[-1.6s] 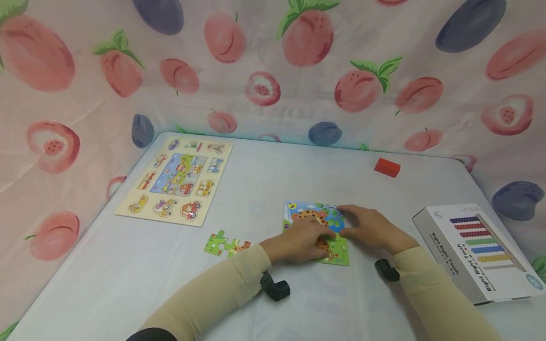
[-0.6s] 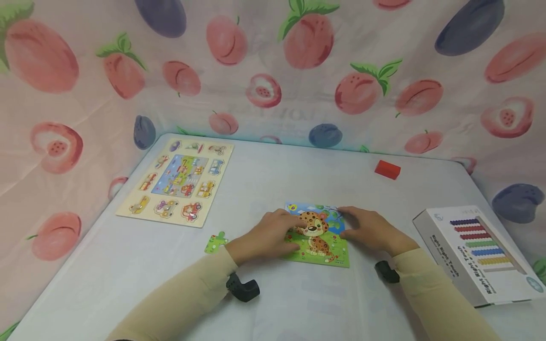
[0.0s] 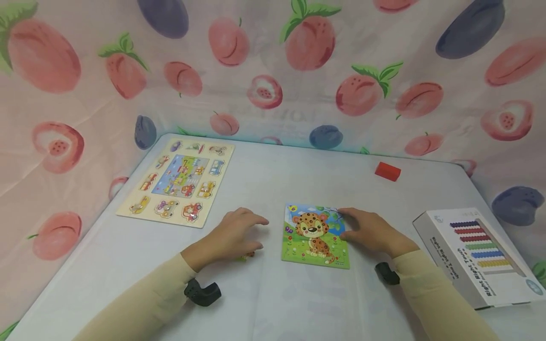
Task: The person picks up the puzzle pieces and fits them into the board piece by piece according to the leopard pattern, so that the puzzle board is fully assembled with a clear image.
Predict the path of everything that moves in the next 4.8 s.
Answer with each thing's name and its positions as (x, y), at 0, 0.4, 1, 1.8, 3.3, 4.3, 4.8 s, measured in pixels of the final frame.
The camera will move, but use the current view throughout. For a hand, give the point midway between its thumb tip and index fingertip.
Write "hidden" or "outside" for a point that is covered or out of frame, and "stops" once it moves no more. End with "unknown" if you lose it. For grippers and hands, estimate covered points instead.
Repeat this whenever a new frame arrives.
puzzle piece with orange leopard body: (240, 249) (240, 249) (240, 252) (241, 250) (283, 248) (301, 250) (310, 250)
left hand: (267, 235) (250, 242) (239, 249) (236, 250) (277, 245) (297, 248) (305, 250)

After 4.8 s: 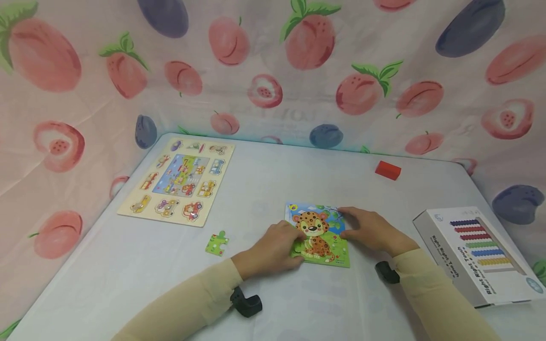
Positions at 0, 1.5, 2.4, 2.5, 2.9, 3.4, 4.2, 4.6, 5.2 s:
left hand: (306, 249) (313, 246) (317, 248) (317, 248) (317, 248) (317, 247) (313, 247) (294, 237) (246, 237)

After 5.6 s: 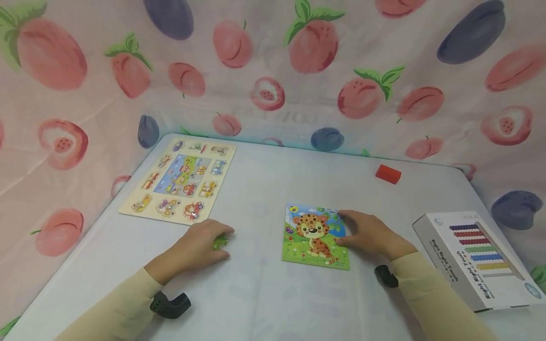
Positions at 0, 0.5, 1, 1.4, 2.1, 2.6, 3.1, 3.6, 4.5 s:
green grass corner puzzle piece: (219, 242) (216, 245) (217, 245) (217, 244) (238, 244) (258, 246) (265, 247) (277, 245) (291, 247)
left hand: (233, 243) (226, 245) (218, 244) (218, 245) (238, 244) (258, 247) (265, 247) (277, 244) (290, 246)

